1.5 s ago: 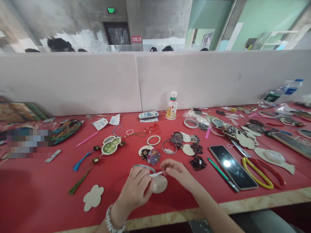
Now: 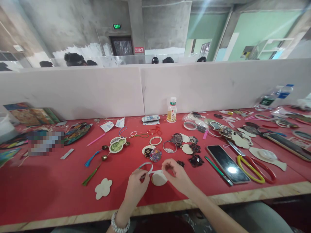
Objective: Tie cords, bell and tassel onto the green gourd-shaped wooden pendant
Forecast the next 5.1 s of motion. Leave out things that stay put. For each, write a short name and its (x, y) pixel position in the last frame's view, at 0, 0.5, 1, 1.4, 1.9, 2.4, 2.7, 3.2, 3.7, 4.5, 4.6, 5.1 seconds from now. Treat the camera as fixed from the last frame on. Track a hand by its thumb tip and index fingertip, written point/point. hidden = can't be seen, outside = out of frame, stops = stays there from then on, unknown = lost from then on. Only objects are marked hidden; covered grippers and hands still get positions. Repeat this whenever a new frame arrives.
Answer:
thin roll of white tape: (144, 170) (149, 175) (126, 168) (127, 171) stops
short strip of white tape: (156, 172) (158, 178) (167, 170) (159, 177) (160, 177) (160, 177) (160, 177) (161, 176) hidden hidden hidden hidden
left hand: (147, 173)/(151, 176) (148, 175)/(150, 181) (129, 174)/(132, 173) (141, 185)/(146, 179) (152, 193)/(156, 184) (153, 194)/(156, 184) (155, 191)/(158, 182) (160, 189)/(158, 180) (161, 189)/(160, 178) (157, 193)/(158, 183) (157, 193)/(158, 183) (159, 195)/(158, 182)
right hand: (165, 170)/(164, 167) (168, 182)/(169, 187) (175, 172)/(179, 164) (163, 176)/(162, 168) (164, 174)/(162, 167) (165, 174)/(163, 169) (165, 173)/(164, 169) (166, 172)/(164, 169) (172, 173)/(168, 167) (168, 171)/(167, 170) (165, 171)/(165, 169) (168, 168)/(166, 166)

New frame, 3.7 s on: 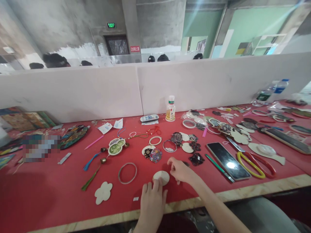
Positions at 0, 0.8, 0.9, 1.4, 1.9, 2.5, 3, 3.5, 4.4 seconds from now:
thin roll of white tape: (128, 173) (128, 173) (128, 173) (128, 173) (128, 173) (128, 173) (128, 173) (128, 173) (154, 189)
round pale wooden disc: (161, 178) (161, 179) (161, 178) (161, 179) (161, 180) (163, 188) (163, 188) (164, 188) (166, 188)
left hand: (162, 190)/(161, 179) (158, 194)/(159, 184) (159, 195)/(159, 184) (161, 196)/(159, 183) (160, 196)/(159, 185) (157, 198)/(161, 195) (154, 197)/(156, 188) (161, 196)/(164, 189) (155, 203)/(156, 200)
right hand: (173, 173)/(169, 167) (169, 171)/(168, 171) (166, 172)/(166, 169) (169, 168)/(167, 167) (164, 171)/(163, 173) (190, 190)/(185, 188) (172, 198)/(163, 180) (172, 205)/(161, 190) (167, 198)/(161, 183)

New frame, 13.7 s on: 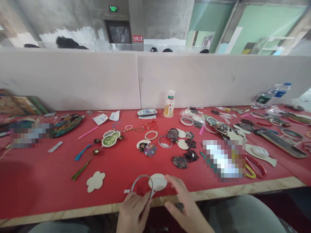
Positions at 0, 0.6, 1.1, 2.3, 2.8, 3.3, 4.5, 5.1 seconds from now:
thin roll of white tape: (142, 187) (143, 188) (146, 187) (154, 197) (143, 191) (135, 187) (120, 169) (120, 169)
short strip of white tape: hidden (157, 200) (160, 200) (159, 216) (168, 199) (175, 183) (160, 184) (158, 188)
left hand: (148, 200)/(152, 193) (150, 201)/(154, 201) (153, 197)/(151, 205) (155, 211)/(158, 211) unknown
right hand: (170, 202)/(169, 178) (163, 203)/(161, 203) (167, 204)/(163, 206) unknown

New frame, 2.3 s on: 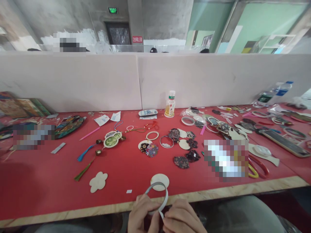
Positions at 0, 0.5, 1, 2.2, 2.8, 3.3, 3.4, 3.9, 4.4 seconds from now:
thin roll of white tape: (156, 196) (146, 191) (137, 187) (122, 170) stops
short strip of white tape: (162, 216) (170, 198) (177, 183) (162, 184) (160, 188) stops

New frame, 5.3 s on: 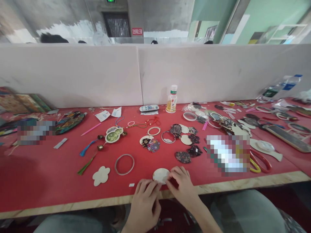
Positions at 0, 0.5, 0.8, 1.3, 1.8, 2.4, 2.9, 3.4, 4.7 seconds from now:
left hand: (155, 200)/(164, 185) (155, 199)/(164, 185) (156, 199)/(163, 186) (159, 198)/(165, 185) (160, 194)/(166, 184) (156, 197)/(162, 186) (158, 195)/(163, 185) (158, 196)/(164, 185) (161, 199)/(164, 187)
right hand: (170, 180)/(170, 182) (170, 179)/(171, 182) (170, 180)/(171, 181) (171, 180)/(170, 180) (168, 178)/(170, 181) (167, 180)/(169, 173) (166, 179)/(166, 165) (170, 179)/(165, 168) (171, 177)/(164, 168)

